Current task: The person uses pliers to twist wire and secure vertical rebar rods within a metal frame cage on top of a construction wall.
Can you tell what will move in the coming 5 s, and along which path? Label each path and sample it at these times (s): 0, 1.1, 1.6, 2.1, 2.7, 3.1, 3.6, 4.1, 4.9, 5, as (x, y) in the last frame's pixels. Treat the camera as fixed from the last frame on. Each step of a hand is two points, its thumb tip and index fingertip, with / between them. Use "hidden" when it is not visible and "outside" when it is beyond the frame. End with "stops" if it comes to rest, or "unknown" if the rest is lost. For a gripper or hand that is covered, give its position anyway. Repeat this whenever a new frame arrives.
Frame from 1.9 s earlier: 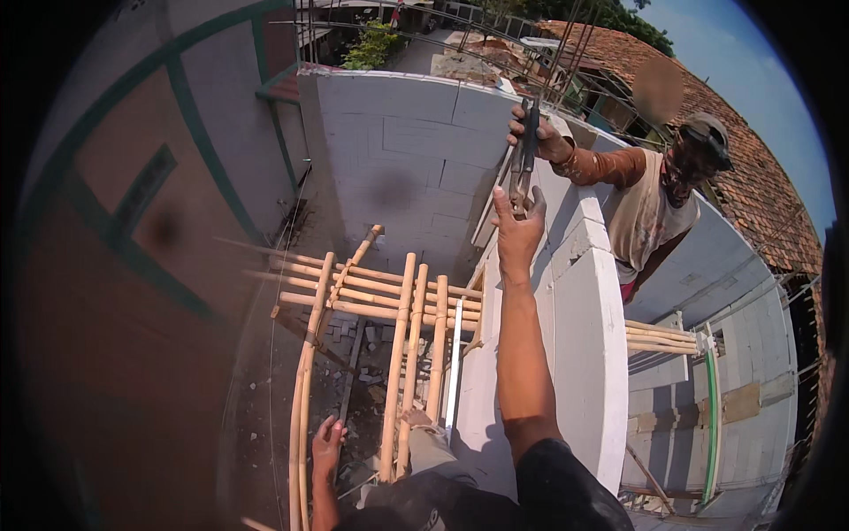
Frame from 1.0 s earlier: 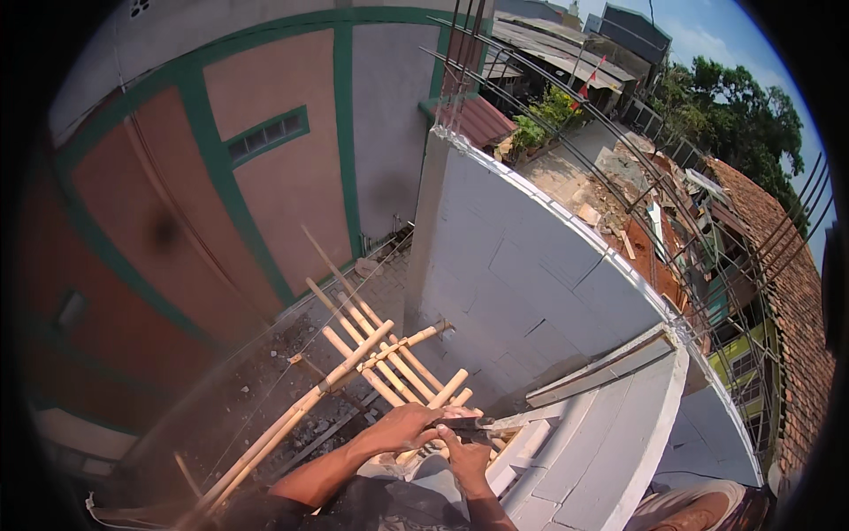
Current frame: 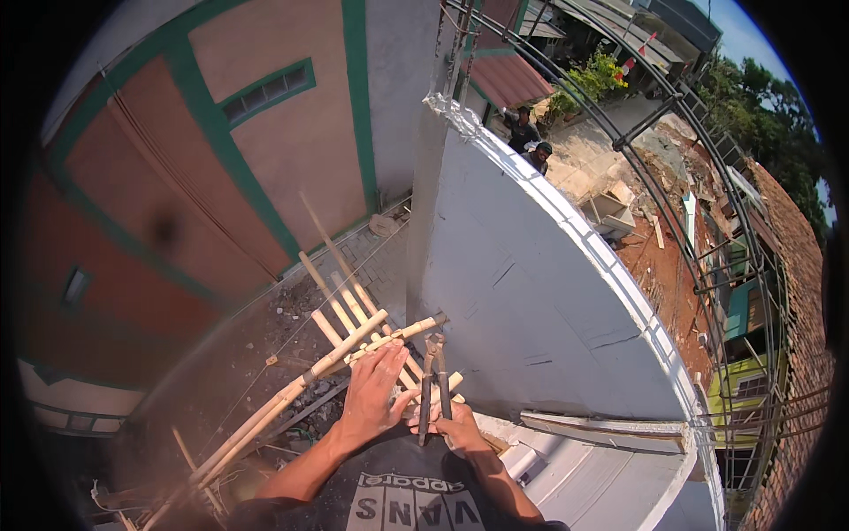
rusty pliers with black handles: (434, 382) (468, 212) (492, 108) (520, 72) (521, 65) (519, 70) (515, 95) (443, 122) (456, 132) (458, 130)
left hand: (415, 396)/(407, 354) (464, 77)/(420, 39) (468, 81)/(453, 53) (477, 91)/(458, 58) (479, 83)/(457, 64) (480, 83)/(457, 63) (469, 86)/(457, 60) (435, 57)/(461, 61) (472, 68)/(467, 49) (477, 64)/(472, 49)
right hand: (427, 419)/(423, 418) (460, 251)/(445, 239) (501, 146)/(479, 135) (532, 75)/(522, 85) (539, 45)/(539, 64) (533, 59)/(536, 72) (500, 97)/(529, 110) (427, 118)/(427, 132) (444, 126)/(439, 141) (443, 124)/(440, 138)

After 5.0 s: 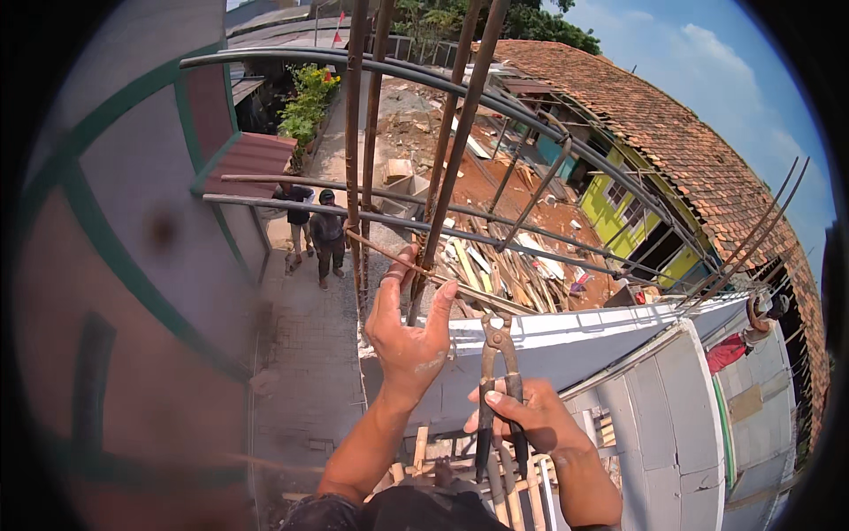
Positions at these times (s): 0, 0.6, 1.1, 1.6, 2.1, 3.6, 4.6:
rusty pliers with black handles: (500, 381) (485, 388) (506, 393) (504, 400) (497, 412) hidden (487, 409)
left hand: (446, 283)/(408, 256) (410, 270)/(393, 266) (391, 273)/(376, 261) (384, 282)/(381, 282) (449, 257)/(438, 262) (363, 252)/(342, 233) (403, 241)/(427, 251)
right hand: (491, 392)/(477, 396) (486, 397)/(463, 399) (506, 400)/(487, 402) (505, 410)/(488, 410) (495, 419)/(483, 428) (493, 416)/(473, 388) (480, 413)/(470, 403)

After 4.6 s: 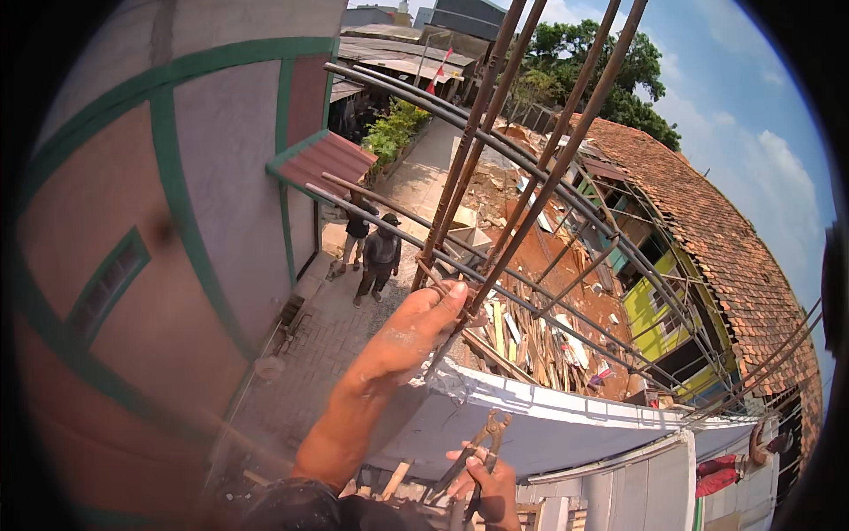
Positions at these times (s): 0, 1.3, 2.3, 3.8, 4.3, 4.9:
rusty pliers with black handles: (478, 458) (398, 358) (354, 298) (429, 380) (438, 405) (441, 423)
left hand: (461, 286)/(477, 301) (362, 361)/(381, 330) (321, 270)/(346, 244) (396, 334)/(375, 301) (419, 287)/(409, 255) (438, 279)/(420, 256)
right hand: (471, 459)/(464, 449) (388, 376)/(384, 346) (385, 274)/(343, 272) (416, 386)/(408, 390) (425, 409)/(417, 409) (429, 421)/(424, 421)

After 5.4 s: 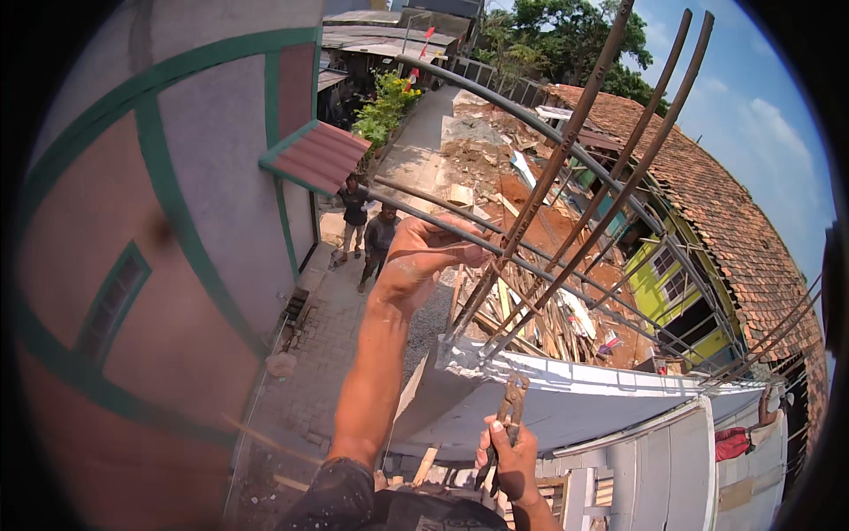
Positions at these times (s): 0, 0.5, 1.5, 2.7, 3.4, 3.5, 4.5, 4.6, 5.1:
rusty pliers with black handles: (507, 422) (501, 423) (555, 376) (495, 435) (555, 407) (543, 405) (528, 410) (582, 371) (471, 275)
left hand: (474, 258)/(472, 236) (507, 321)/(501, 316) (475, 228)/(501, 222) (502, 189)/(529, 218) (494, 295)/(496, 257) (493, 293)/(495, 255) (531, 351)/(449, 263) (505, 344)/(425, 272) (384, 228)/(405, 190)
right hand: (494, 423)/(487, 423) (491, 423)/(484, 423) (546, 387)/(537, 384) (482, 480)/(495, 429) (549, 452)/(557, 444) (540, 449)/(549, 442) (553, 438)/(541, 429) (583, 403)/(573, 392) (505, 279)/(489, 265)

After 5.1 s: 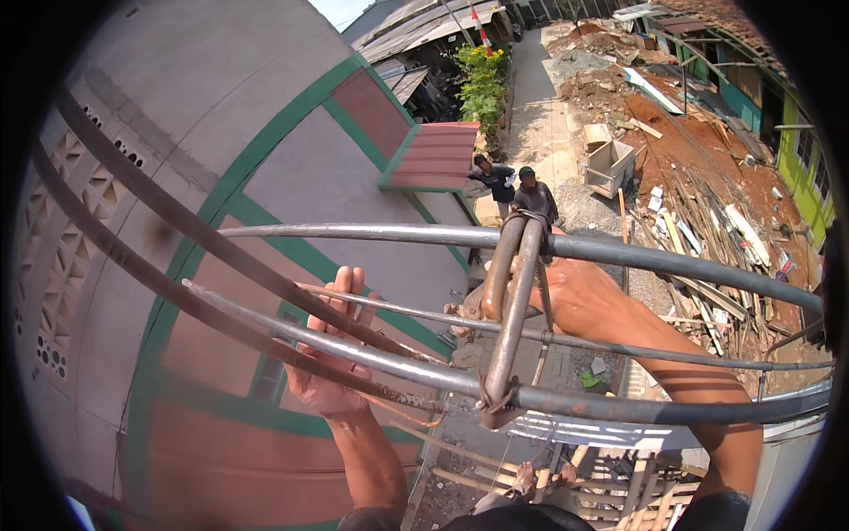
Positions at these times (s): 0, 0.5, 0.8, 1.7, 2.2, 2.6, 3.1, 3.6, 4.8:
rusty pliers with black handles: (484, 308) (419, 282) (414, 279) (423, 278) (458, 320) (472, 303) (482, 299) (507, 301) (610, 409)
long grey rebar cage: (531, 325) (531, 325) (531, 325) (531, 325) (531, 325) (531, 325) (531, 325) (531, 325) (604, 312)
left hand: (287, 346)/(320, 286) (288, 327)/(321, 271) (311, 339)/(328, 289) (314, 334)/(339, 278) (310, 327)/(330, 274) (327, 321)/(361, 280) (391, 348)/(402, 340) (399, 336)/(399, 321) (402, 335)/(417, 330)
right hand: (541, 297)/(511, 287) (457, 258)/(441, 267) (441, 248)/(430, 250) (456, 240)/(443, 226) (497, 324)/(503, 301) (500, 305)/(486, 290) (511, 298)/(493, 267) (519, 296)/(481, 266) (680, 348)/(648, 321)

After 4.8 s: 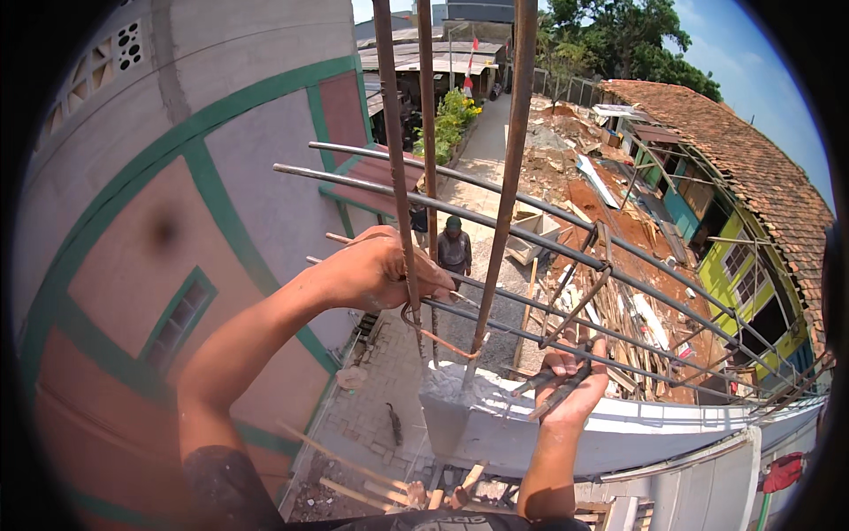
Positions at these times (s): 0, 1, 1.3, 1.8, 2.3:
rusty pliers with black handles: (557, 385) (568, 377) (590, 356) (650, 269) (663, 231)
long grey rebar cage: (590, 285) (612, 270) (627, 238) (684, 147) (691, 130)
left hand: (433, 292)/(448, 289) (408, 267)/(405, 262) (281, 279)/(276, 262) (491, 372)/(415, 278) (499, 365)/(416, 265)
right hand: (609, 341)/(587, 323) (627, 327)/(604, 306) (659, 317)/(627, 285) (725, 262)/(683, 200) (733, 249)/(697, 194)

